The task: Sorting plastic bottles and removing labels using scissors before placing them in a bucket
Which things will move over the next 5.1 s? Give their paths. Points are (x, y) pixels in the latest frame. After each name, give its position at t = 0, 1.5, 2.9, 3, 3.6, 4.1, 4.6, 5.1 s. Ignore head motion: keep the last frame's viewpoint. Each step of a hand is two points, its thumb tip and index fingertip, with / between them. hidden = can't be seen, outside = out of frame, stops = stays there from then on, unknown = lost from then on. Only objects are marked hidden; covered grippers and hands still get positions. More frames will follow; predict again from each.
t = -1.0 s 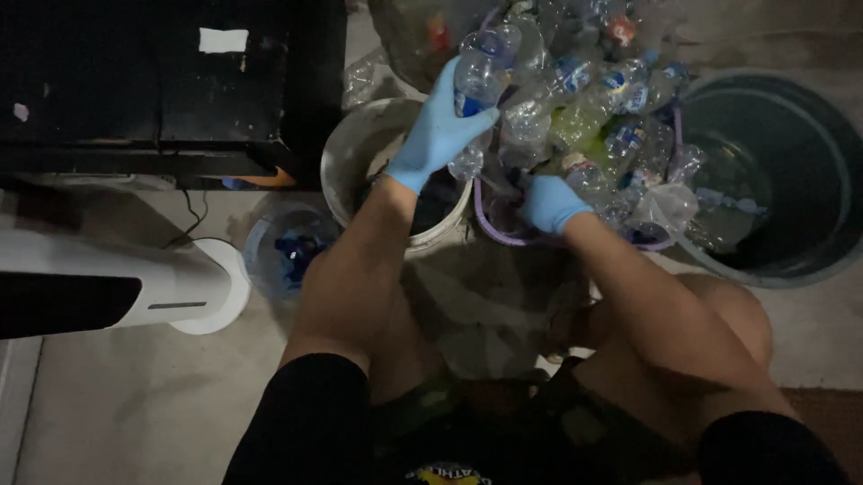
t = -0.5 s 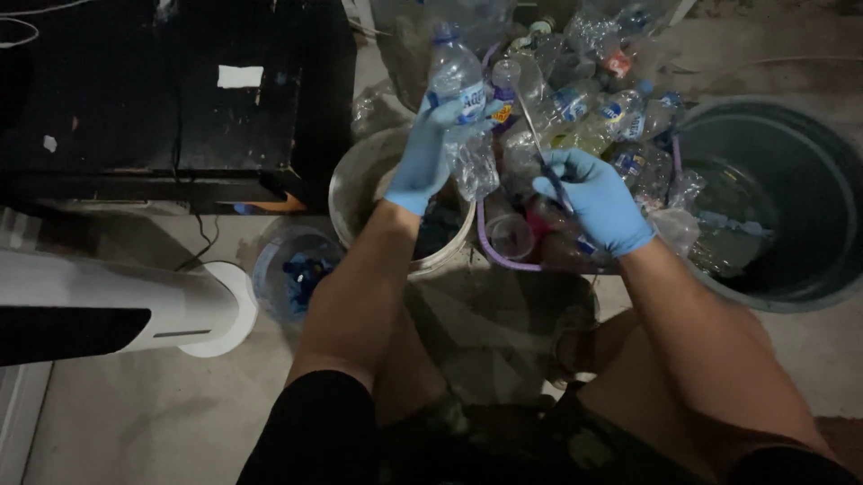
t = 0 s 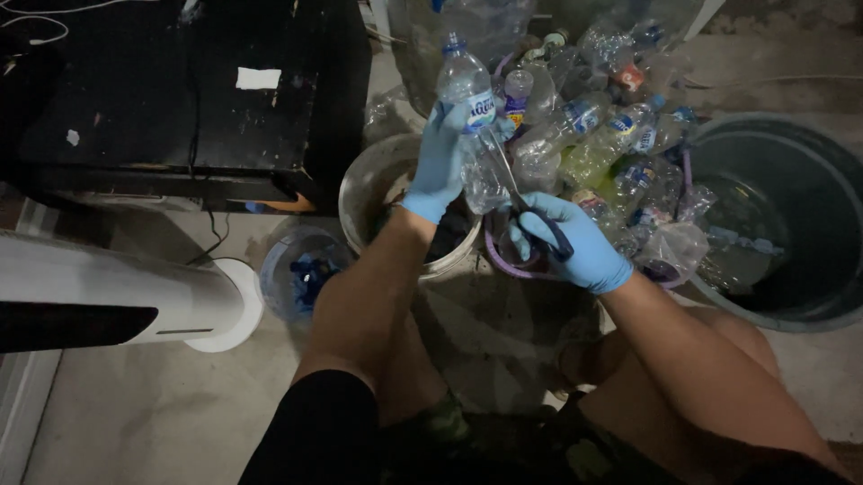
clear plastic Aqua bottle: (472, 124) (464, 119) (469, 137) (479, 140) (551, 172) (553, 168) (555, 167) (556, 160)
dark-handled scissors: (523, 205) (520, 210) (498, 243) (513, 253) stops
left hand: (473, 101)/(474, 86) (471, 110)/(469, 88) (481, 121)/(473, 93) (495, 127)/(490, 97) (556, 197)/(528, 129) (543, 179)/(538, 175) (514, 153)/(514, 160) (526, 160)/(527, 155)
right hand: (519, 216)/(508, 212) (511, 223)/(498, 212) (515, 226)/(519, 219) (527, 187)/(529, 163) (564, 164)/(543, 154) (553, 151)/(547, 156) (554, 152)/(552, 151) (569, 163)/(592, 124)

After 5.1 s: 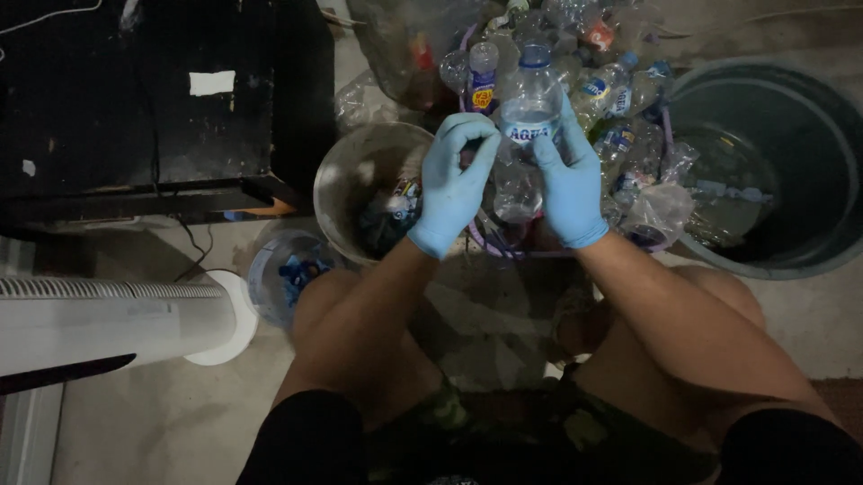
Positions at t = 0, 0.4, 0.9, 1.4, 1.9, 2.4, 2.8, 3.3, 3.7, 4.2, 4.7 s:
clear plastic Aqua bottle: (526, 135) (517, 134) (517, 137) (513, 139) (515, 140) (514, 139) (510, 139) (514, 141) (508, 126) (503, 125) (510, 133)
left hand: (494, 139)/(494, 133) (482, 134)/(485, 134) (507, 140)/(495, 132) (483, 129)/(474, 130) (493, 131)/(487, 131) (498, 133)/(482, 128) (477, 123)/(475, 122) (478, 126)/(475, 122) (478, 121)/(473, 118) (465, 122)/(459, 123) (471, 130)/(474, 121)
right hand: (538, 138)/(560, 92) (507, 159)/(552, 94) (493, 182)/(544, 103) (491, 179)/(533, 103) (499, 181)/(536, 112) (497, 177)/(540, 112) (495, 178)/(526, 106) (503, 181)/(522, 106) (524, 156)/(517, 118) (529, 159)/(531, 99) (495, 173)/(541, 106)

